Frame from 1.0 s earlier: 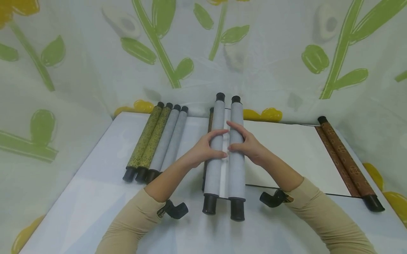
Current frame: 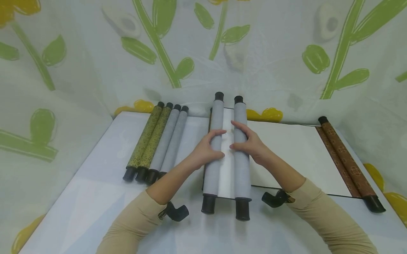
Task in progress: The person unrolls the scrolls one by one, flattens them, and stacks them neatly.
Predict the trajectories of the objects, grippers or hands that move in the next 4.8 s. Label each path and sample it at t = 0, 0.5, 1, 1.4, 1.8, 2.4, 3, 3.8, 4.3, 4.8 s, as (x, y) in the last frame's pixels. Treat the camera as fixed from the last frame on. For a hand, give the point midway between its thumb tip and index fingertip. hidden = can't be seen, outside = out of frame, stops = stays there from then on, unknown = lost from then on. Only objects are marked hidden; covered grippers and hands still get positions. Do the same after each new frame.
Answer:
left hand: (223, 143) (218, 142) (223, 142) (218, 143) (212, 142) (212, 143) (206, 142) stops
right hand: (231, 134) (239, 134) (235, 134) (236, 134) (242, 135) (241, 134) (249, 135) (251, 138) (255, 136) (252, 140)

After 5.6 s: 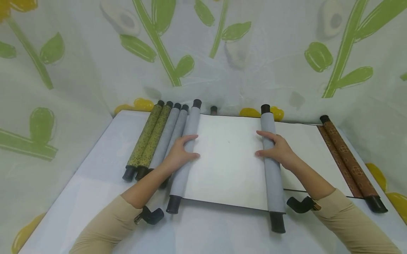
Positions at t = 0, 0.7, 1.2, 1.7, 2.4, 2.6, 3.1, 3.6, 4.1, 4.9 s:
left hand: (197, 145) (192, 145) (189, 144) (186, 143) (180, 142) (179, 142) (180, 142) (175, 141) (175, 139) (170, 138)
right hand: (257, 143) (262, 144) (263, 143) (271, 142) (275, 139) (276, 141) (276, 144) (283, 141) (286, 141) (292, 142)

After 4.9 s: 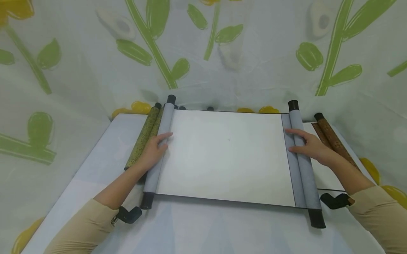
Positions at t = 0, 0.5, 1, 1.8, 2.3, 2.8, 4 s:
grey scroll with black ends: (230, 155) (231, 153) (235, 152) (247, 145) (261, 141) (262, 145) (256, 150)
left hand: (167, 139) (170, 139) (170, 139) (176, 133) (191, 129) (197, 129) (196, 137)
right hand: (287, 140) (289, 138) (296, 135) (312, 127) unknown

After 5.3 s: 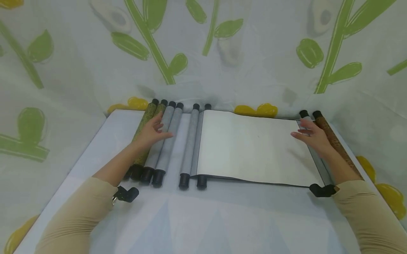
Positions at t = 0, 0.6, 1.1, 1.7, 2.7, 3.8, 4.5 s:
grey scroll with black ends: (163, 142) (163, 142) (163, 142) (163, 142) (168, 141) (169, 144) (174, 140)
left hand: (166, 122) (158, 129) (161, 133) (166, 137) (167, 139) (170, 139) (177, 133)
right hand: (296, 126) (270, 126) (247, 125) (216, 123) (171, 127) (165, 130) (169, 124)

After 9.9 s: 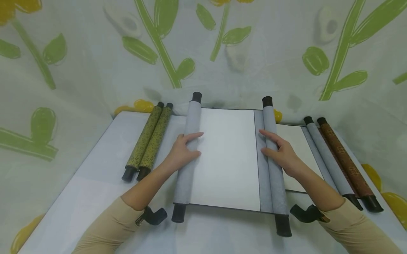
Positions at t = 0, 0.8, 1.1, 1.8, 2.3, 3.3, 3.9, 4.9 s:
left hand: (199, 143) (199, 144) (193, 142) (190, 142) (187, 143) (181, 135) (187, 141) (183, 141)
right hand: (261, 140) (270, 141) unknown

